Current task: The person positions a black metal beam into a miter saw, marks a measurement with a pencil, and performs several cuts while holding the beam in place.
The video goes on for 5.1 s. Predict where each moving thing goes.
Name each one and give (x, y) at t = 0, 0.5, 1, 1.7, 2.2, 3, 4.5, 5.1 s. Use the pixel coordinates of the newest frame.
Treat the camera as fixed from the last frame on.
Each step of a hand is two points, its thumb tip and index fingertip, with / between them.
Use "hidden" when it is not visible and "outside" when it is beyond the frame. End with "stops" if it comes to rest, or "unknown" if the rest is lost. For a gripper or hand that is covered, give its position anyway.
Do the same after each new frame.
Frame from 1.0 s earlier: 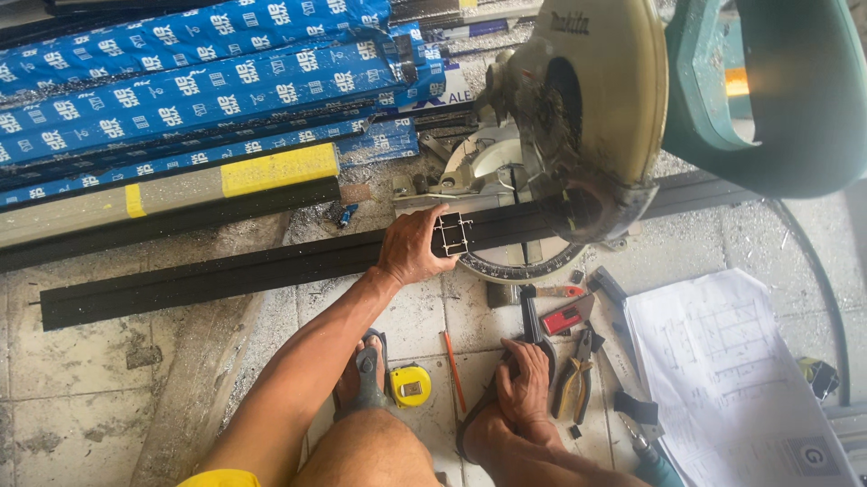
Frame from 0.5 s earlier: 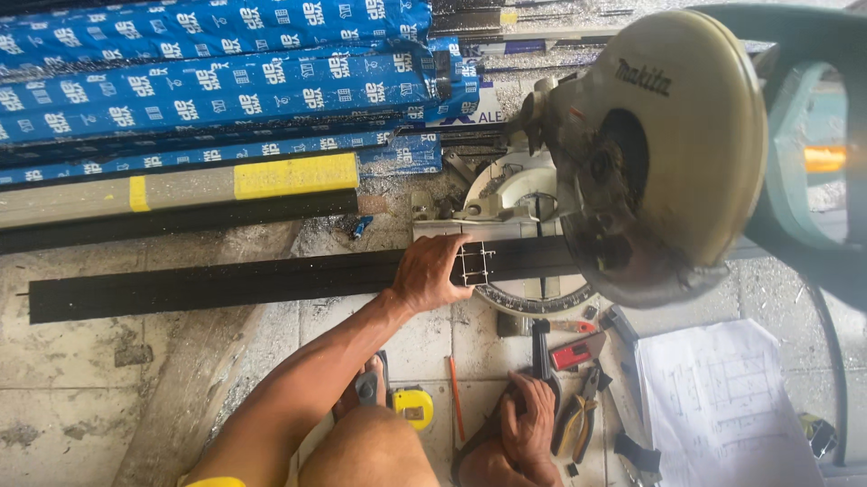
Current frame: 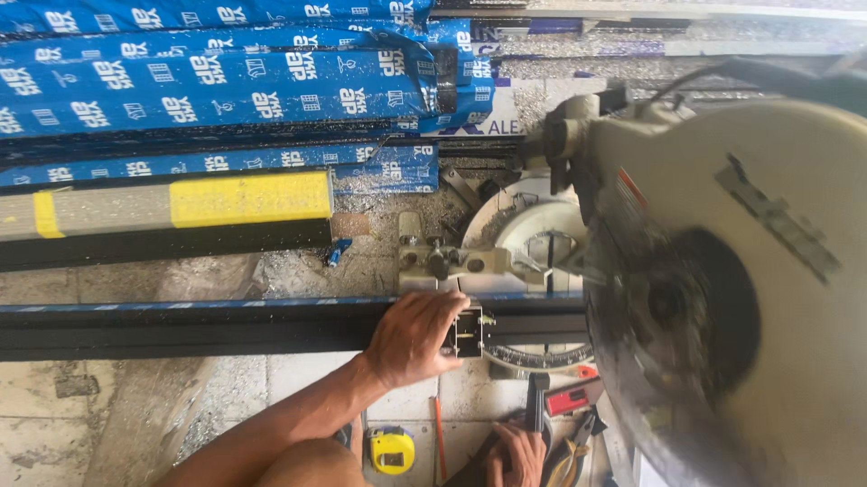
long black metal beam: (332, 327) (343, 312) (345, 308) (336, 337) (332, 343) (340, 314) (354, 351) (331, 329)
short aluminum profile offcut: (467, 331) (468, 326) (468, 324) (471, 333) (470, 336) (468, 328) (482, 344) (470, 329)
left hand: (466, 361)/(465, 302) (459, 343)/(463, 293) (458, 333)/(464, 292) (465, 353)/(471, 307) (479, 368)/(470, 307) (458, 349)/(464, 297) (479, 363)/(484, 319) (463, 350)/(469, 304)
right hand: (495, 451)/(494, 426) (493, 436)/(485, 424) (495, 429)/(484, 423) (512, 460)/(507, 449) (517, 349)/(528, 318) (525, 318)/(525, 293) unknown

